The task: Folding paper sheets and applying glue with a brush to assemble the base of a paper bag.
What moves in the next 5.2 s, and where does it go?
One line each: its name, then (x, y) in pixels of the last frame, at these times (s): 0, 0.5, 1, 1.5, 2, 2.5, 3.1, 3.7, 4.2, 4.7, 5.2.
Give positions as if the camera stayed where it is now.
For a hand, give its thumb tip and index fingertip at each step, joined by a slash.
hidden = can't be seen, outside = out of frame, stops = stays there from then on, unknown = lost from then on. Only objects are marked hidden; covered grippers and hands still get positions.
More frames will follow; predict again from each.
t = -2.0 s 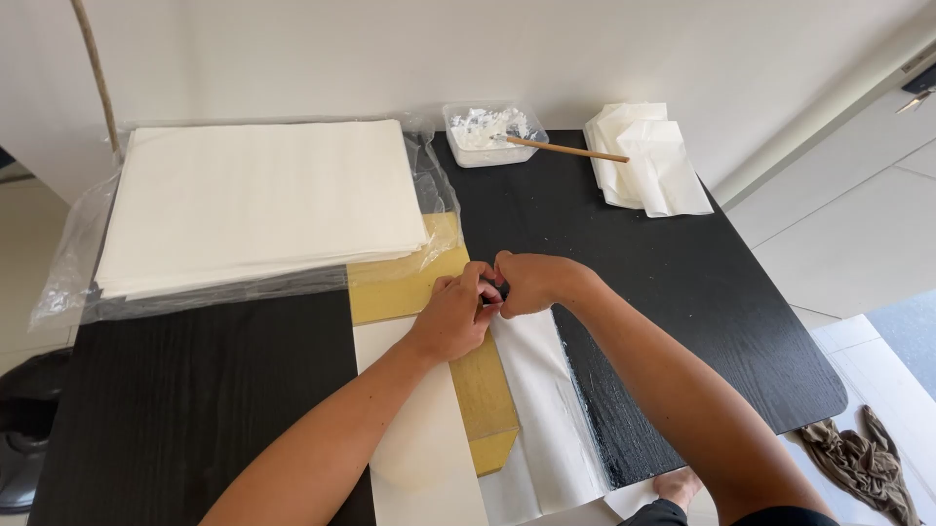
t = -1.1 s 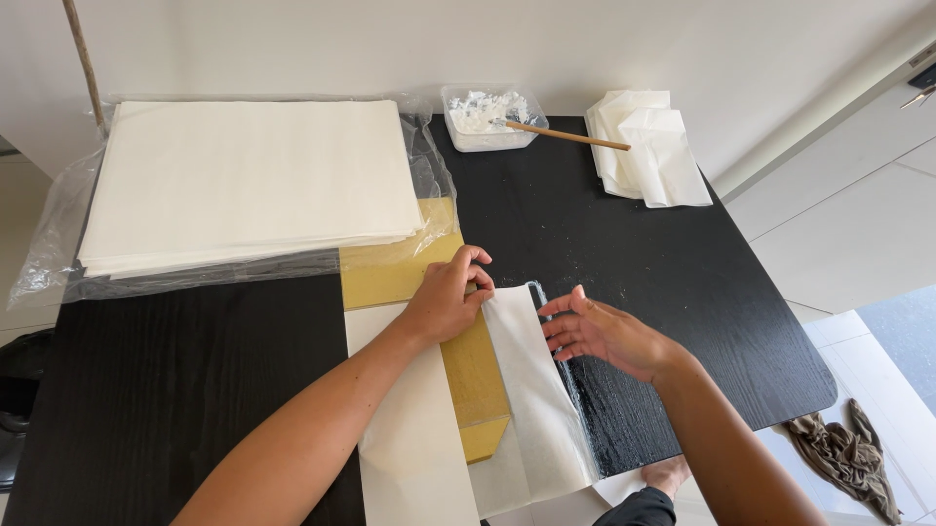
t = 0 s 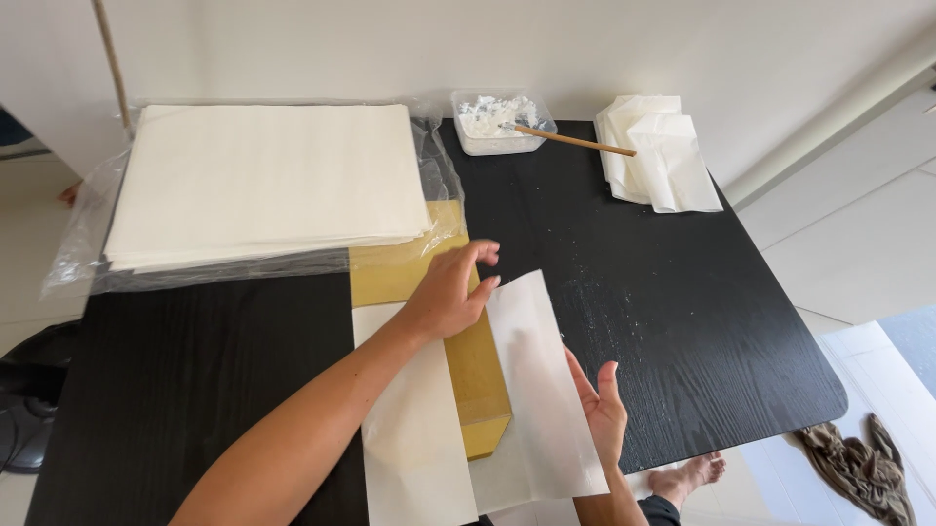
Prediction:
white paper sheet folded into a bag: (475, 402) (475, 409) (480, 406) (452, 410) (450, 410) (451, 408) (486, 403) stops
left hand: (496, 280)/(497, 251) (425, 445)/(412, 337) (442, 448)/(424, 333) (446, 449)/(429, 333) (448, 449)/(429, 331) (445, 450)/(432, 333) (445, 448)/(433, 334) (446, 449)/(434, 334) (443, 452)/(431, 333) (452, 466)/(429, 339) (479, 444)/(437, 331)
right hand: (613, 362)/(557, 346) (606, 358)/(550, 345) (607, 354)/(549, 341) (600, 355)/(531, 330) (595, 351)/(528, 328) (604, 346)/(542, 324) (624, 283)/(542, 291) (631, 346)/(562, 339) (617, 357)/(546, 340) (614, 356)/(541, 327) (610, 351)/(538, 326)

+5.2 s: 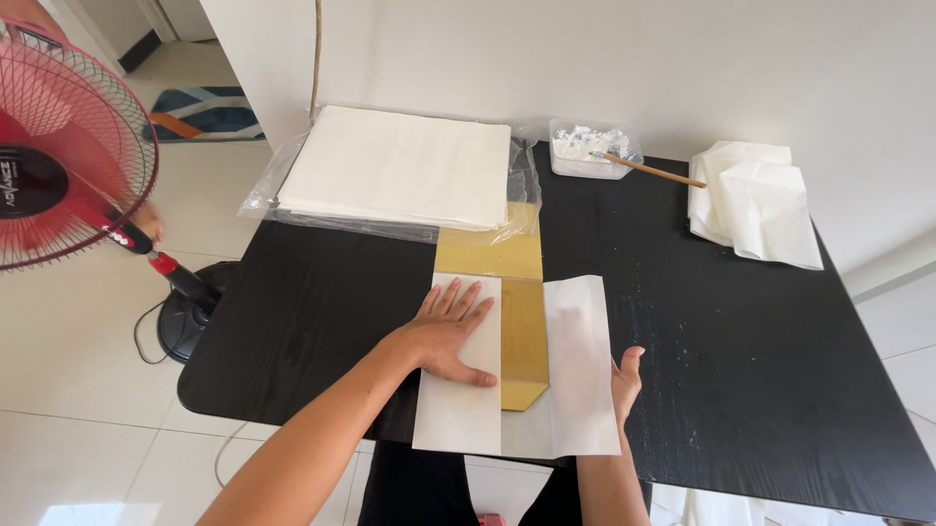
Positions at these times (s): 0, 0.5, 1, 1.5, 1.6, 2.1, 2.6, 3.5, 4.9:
white paper sheet folded into a bag: (515, 365) (517, 366) (516, 365) (515, 367) (515, 366) (514, 367) (512, 367) (485, 362) (486, 364)
left hand: (501, 396)/(490, 304) (500, 388)/(490, 304) (494, 382)/(477, 318) (492, 391)/(495, 311) (492, 390)/(495, 308) (493, 394)/(487, 304) (494, 393)/(484, 302) (483, 412)/(480, 346) (459, 469)/(452, 388)
right hand: (637, 347)/(577, 314) (646, 306)/(583, 297) (637, 319)/(574, 301) (637, 341)/(577, 320) (638, 342)/(579, 322) (637, 342)/(583, 321) (638, 345)/(585, 323) (521, 270)/(499, 286) outside/(473, 463)

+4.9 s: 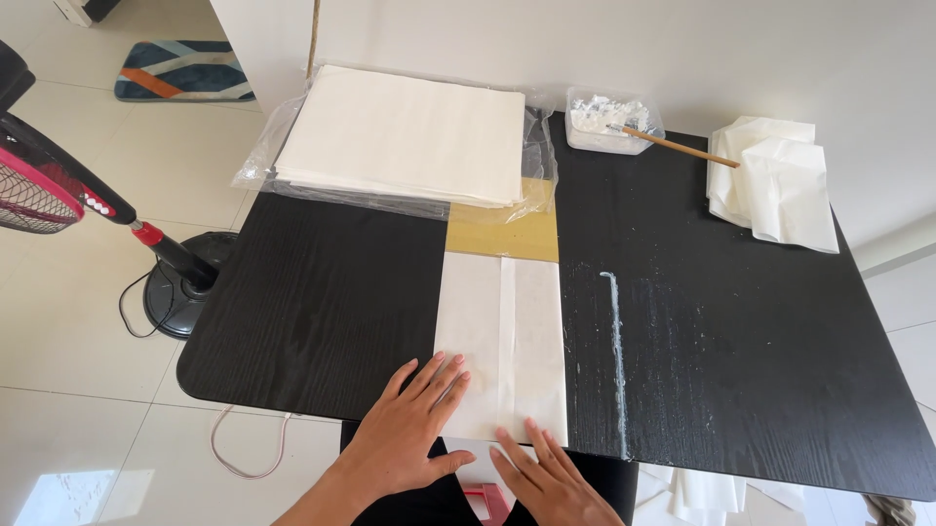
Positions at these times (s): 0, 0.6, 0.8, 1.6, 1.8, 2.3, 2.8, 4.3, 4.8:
white paper sheet folded into a bag: (502, 349) (501, 357) (503, 370) (499, 371) (502, 371) (504, 359) (506, 357) (498, 378) (499, 376)
left hand: (477, 456)/(469, 375) (479, 455)/(468, 381) (485, 473)/(469, 398) (483, 476)/(468, 401) (478, 472)/(469, 399) (492, 456)/(474, 381) (493, 438)/(476, 376) (486, 386)/(481, 378) (477, 387)/(479, 374)
right hand: (499, 511)/(491, 450) (512, 467)/(530, 407) (521, 471)/(532, 409) (504, 359)/(505, 309) (500, 328)/(499, 285) (517, 468)/(532, 369) (511, 442)/(538, 377) (506, 409)/(517, 361) (524, 376)/(515, 362)

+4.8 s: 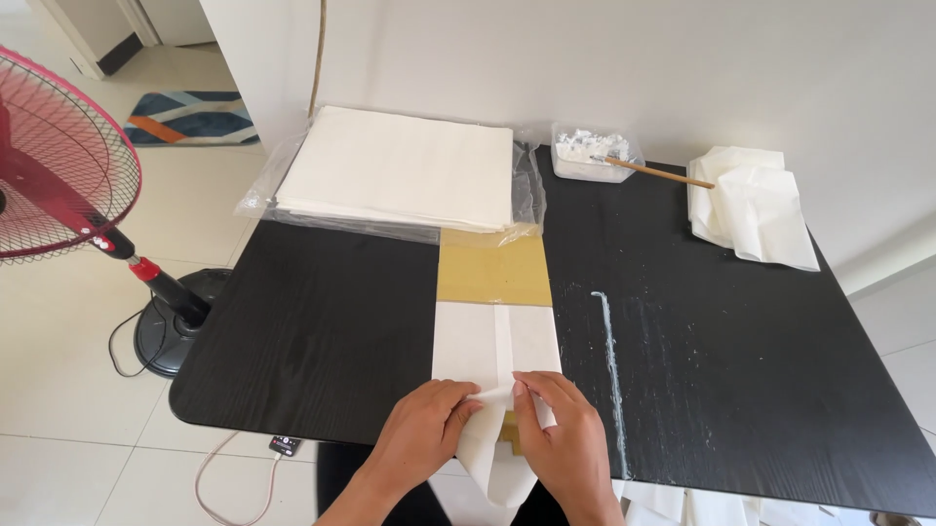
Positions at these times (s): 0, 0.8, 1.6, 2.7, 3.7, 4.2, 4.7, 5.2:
white paper sheet folded into a bag: (497, 392) (499, 393) (499, 390) (499, 384) (500, 370) (498, 356) stops
left hand: (475, 404)/(477, 393) (481, 400)/(499, 383) (476, 406)/(490, 385) (481, 393)/(495, 353) (505, 471)/(487, 337) (500, 452)/(485, 325) (503, 452)/(486, 325) (510, 463)/(471, 344)
right hand: (522, 390)/(512, 377) (537, 421)/(546, 385) (531, 430)/(527, 388) (516, 402)/(502, 351) (501, 466)/(524, 364) (497, 452)/(523, 345) (504, 452)/(525, 345) (496, 463)/(536, 353)

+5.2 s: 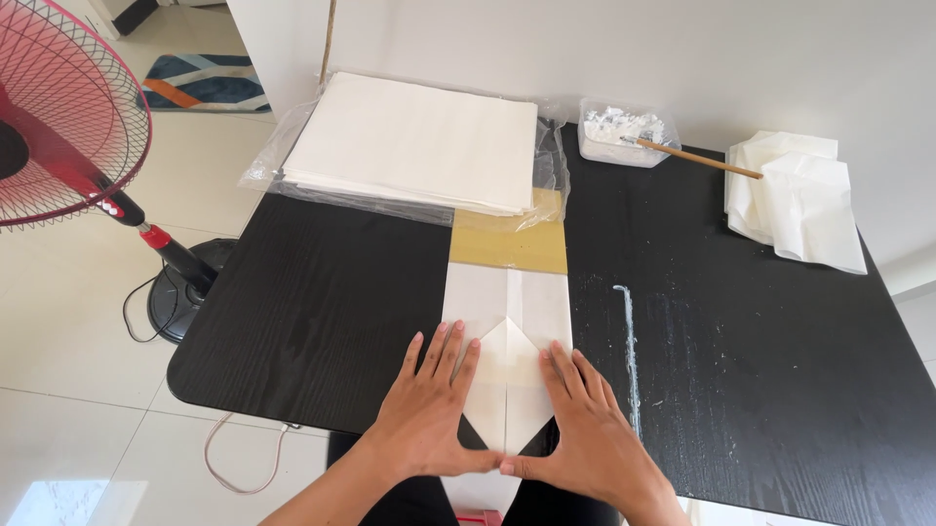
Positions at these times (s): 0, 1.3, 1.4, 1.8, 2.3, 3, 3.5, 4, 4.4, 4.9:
left hand: (512, 463)/(477, 340) (467, 365)/(477, 353) (468, 368)/(476, 357) (476, 359)/(482, 366) (471, 379)/(477, 387) (489, 469)/(502, 397) (496, 452)/(506, 406) (498, 418)/(503, 410) (508, 402)/(500, 395) (482, 447)/(491, 405)
right hand: (498, 464)/(546, 351) (531, 374)/(527, 369) (530, 373)/(527, 375) (535, 372)/(532, 375) (532, 398)/(522, 397) (522, 475)/(505, 410) (521, 462)/(510, 415) (523, 430)/(520, 411) (519, 411)/(526, 411) (541, 456)/(538, 437)

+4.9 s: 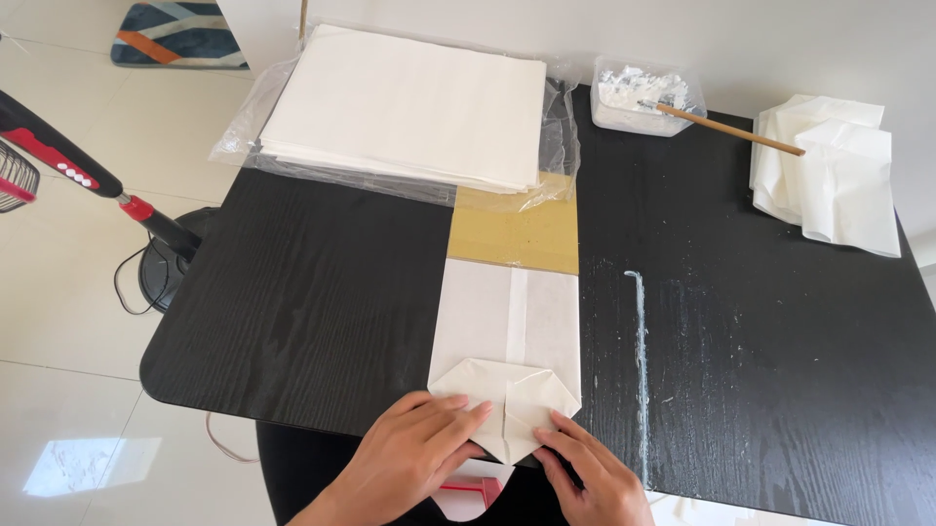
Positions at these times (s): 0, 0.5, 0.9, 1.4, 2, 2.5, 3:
left hand: (479, 450)/(488, 408) (456, 444)/(477, 431) (469, 464)/(483, 448) (483, 435)/(488, 406) (503, 399)/(485, 368) (508, 398)/(481, 378) (492, 423)/(484, 358)
right hand: (541, 456)/(539, 437) (535, 457)/(536, 440) (538, 463)/(537, 450) (536, 450)/(546, 422) (516, 413)/(541, 393) (518, 421)/(538, 391) (534, 449)/(545, 404)

